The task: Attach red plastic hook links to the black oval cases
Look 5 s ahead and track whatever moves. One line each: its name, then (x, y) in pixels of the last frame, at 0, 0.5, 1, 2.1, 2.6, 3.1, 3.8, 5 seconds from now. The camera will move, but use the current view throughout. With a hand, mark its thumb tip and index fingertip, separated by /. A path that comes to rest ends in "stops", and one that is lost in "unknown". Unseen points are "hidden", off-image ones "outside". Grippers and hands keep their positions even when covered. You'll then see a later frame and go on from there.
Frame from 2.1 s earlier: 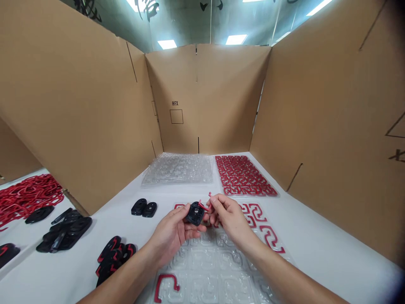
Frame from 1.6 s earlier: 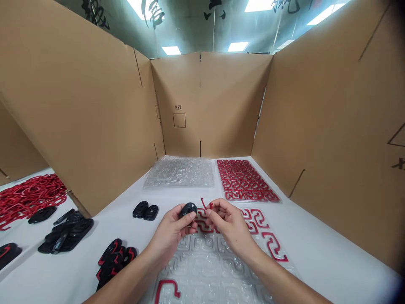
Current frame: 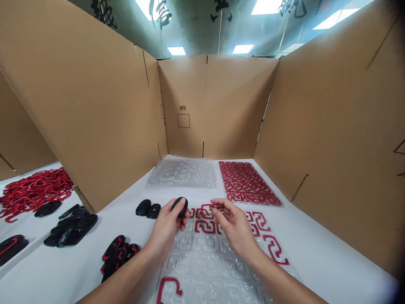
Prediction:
black oval case: (180, 208) (194, 229) (189, 228) hidden hidden hidden (186, 225) (155, 205)
red plastic hook link: (207, 207) (205, 213) (201, 213) (178, 213) (183, 221) (184, 222) hidden (181, 222)
left hand: (189, 201)/(186, 209) (203, 213)/(206, 220) (200, 212)/(199, 223) (184, 208)/(182, 220) (179, 218)/(178, 225) (175, 217)/(177, 222) (196, 213)/(198, 209) (156, 206)/(156, 201)
right hand: (211, 208)/(210, 204) (209, 211)/(208, 210) (204, 215)/(204, 216) (204, 223)/(198, 221) (205, 224)/(198, 226) (204, 225)/(198, 226) (197, 236)/(193, 219) (203, 233)/(192, 223)

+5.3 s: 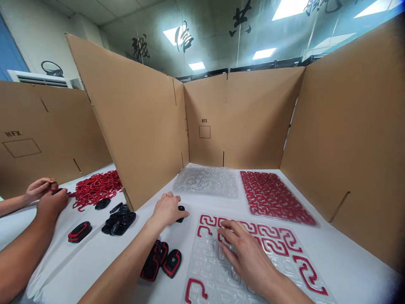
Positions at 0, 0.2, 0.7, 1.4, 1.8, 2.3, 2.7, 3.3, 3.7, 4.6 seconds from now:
black oval case: (172, 262) (172, 262) (172, 262) (172, 262) (172, 262) (172, 262) (171, 261) (170, 262) (171, 256) (164, 277)
stack of black cases with red trim: (155, 259) (155, 259) (155, 259) (155, 259) (155, 259) (145, 258) (144, 260) (144, 255) (138, 245) (145, 249)
black oval case with red trim: hidden hidden hidden hidden hidden hidden (159, 253) (158, 252) (158, 253) (156, 288)
left hand: (186, 213)/(180, 203) (185, 215)/(181, 203) (182, 217)/(179, 212) (185, 215)/(180, 202) (188, 224)/(191, 222) (159, 265)/(154, 236) (150, 270)/(149, 241) (143, 266)/(160, 244) (139, 244)/(140, 245) (146, 256)/(151, 246)
right hand: (225, 243)/(215, 234) (225, 242)/(215, 235) (225, 244)/(216, 238) (223, 245)/(215, 240) (220, 254)/(212, 250) (195, 269)/(193, 261) (163, 278)/(167, 262) (166, 278)/(163, 259) (167, 272)/(164, 249) (162, 290)/(160, 271)

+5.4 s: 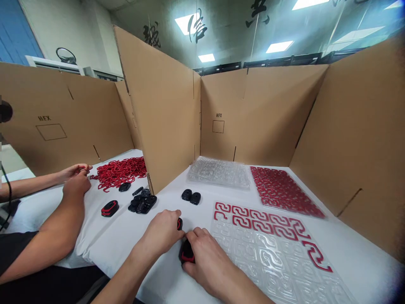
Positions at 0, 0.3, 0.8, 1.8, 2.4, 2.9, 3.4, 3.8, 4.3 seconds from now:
black oval case: (187, 251) (187, 253) (220, 232) (244, 219) (242, 209) (243, 215) (241, 214) (246, 214) (247, 211)
red plastic hook link: hidden hidden (220, 233) (244, 219) (247, 208) (249, 215) (246, 214) (249, 212) (258, 207)
black oval case with red trim: (185, 258) (185, 260) (194, 253) stops
left hand: (177, 231)/(178, 225) (174, 230)/(178, 223) (196, 210)/(196, 209) (245, 206)/(249, 217) (249, 210)/(251, 207) (248, 212)/(252, 214) (248, 213)/(249, 215) (255, 215)/(254, 222) (249, 213)/(252, 219)
right hand: (189, 265)/(184, 246) (189, 268)/(186, 248) (220, 238)/(215, 220) unknown

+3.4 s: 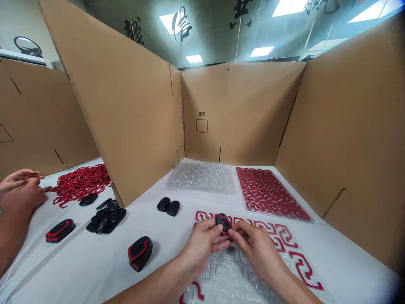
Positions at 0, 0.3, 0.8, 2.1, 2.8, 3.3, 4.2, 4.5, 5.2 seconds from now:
red plastic hook link: (227, 225) (230, 223) (239, 217) (232, 225) (233, 221) (235, 230) (230, 225) (234, 226) (237, 225)
left hand: (228, 225)/(230, 225) (234, 228)/(235, 235) (229, 224)/(233, 230) (228, 218)/(226, 224) (226, 222)/(227, 223) (233, 225)/(234, 231) (227, 219)/(227, 222) (223, 215)/(227, 222) (227, 219)/(224, 225)
right hand: (229, 229)/(232, 239) (226, 225)/(233, 238) (238, 221)/(236, 225) (238, 222)/(238, 236) (240, 222)/(239, 228) (230, 233)/(237, 233) (234, 229)/(229, 231) (234, 227)/(231, 232) (238, 220)/(239, 226)

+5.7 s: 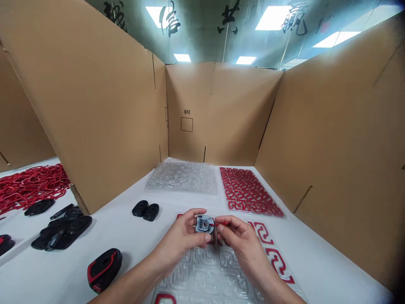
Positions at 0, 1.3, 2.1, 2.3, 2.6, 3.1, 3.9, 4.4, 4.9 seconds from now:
black oval case: (204, 225) (205, 230) (200, 226) (198, 225) (201, 225) (195, 220) (191, 220) (196, 238) (196, 235)
red plastic hook link: (216, 224) (216, 229) (213, 224) (215, 222) (215, 221) (216, 217) (214, 220) (208, 233) (210, 232)
left hand: (214, 236)/(207, 215) (212, 231)/(210, 227) (207, 219)/(207, 223) (205, 219)/(202, 223) (205, 218)/(206, 216) (201, 216)/(196, 215) (201, 219)/(195, 219) (208, 221)/(205, 230) (208, 221)/(205, 229)
right hand: (217, 225)/(215, 222) (219, 228)/(213, 231) (215, 228)/(212, 234) (217, 223)/(218, 234) (217, 223)/(214, 226) (221, 219)/(220, 226) (217, 224)/(215, 229) (212, 239)/(205, 234) (213, 238)/(211, 224)

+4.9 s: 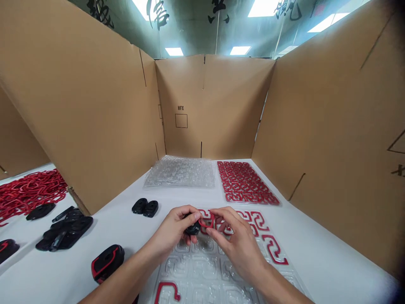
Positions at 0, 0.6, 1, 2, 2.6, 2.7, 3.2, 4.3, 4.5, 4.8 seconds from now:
black oval case: (192, 226) (198, 220) (180, 202) (171, 196) (178, 200) (179, 203) (175, 200) (194, 207) stops
red plastic hook link: (206, 223) (209, 218) (215, 217) (188, 222) (189, 222) (188, 222) (185, 222) hidden hidden hidden
left hand: (204, 212)/(202, 221) (208, 226)/(207, 213) (187, 197)/(187, 195) (180, 193)/(176, 189) (187, 198)/(183, 193) (189, 202)/(185, 196) (183, 197)/(181, 194) (194, 209)/(196, 199) (197, 212)/(198, 202) (201, 215)/(201, 208)
right hand: (210, 228)/(208, 216) (211, 224)/(210, 216) (215, 222)/(211, 214) (191, 227)/(186, 218) (191, 230)/(185, 224) (191, 230)/(185, 224) (189, 227)/(186, 219) (197, 216)/(195, 202) (198, 211)/(196, 198) (199, 206)/(195, 200)

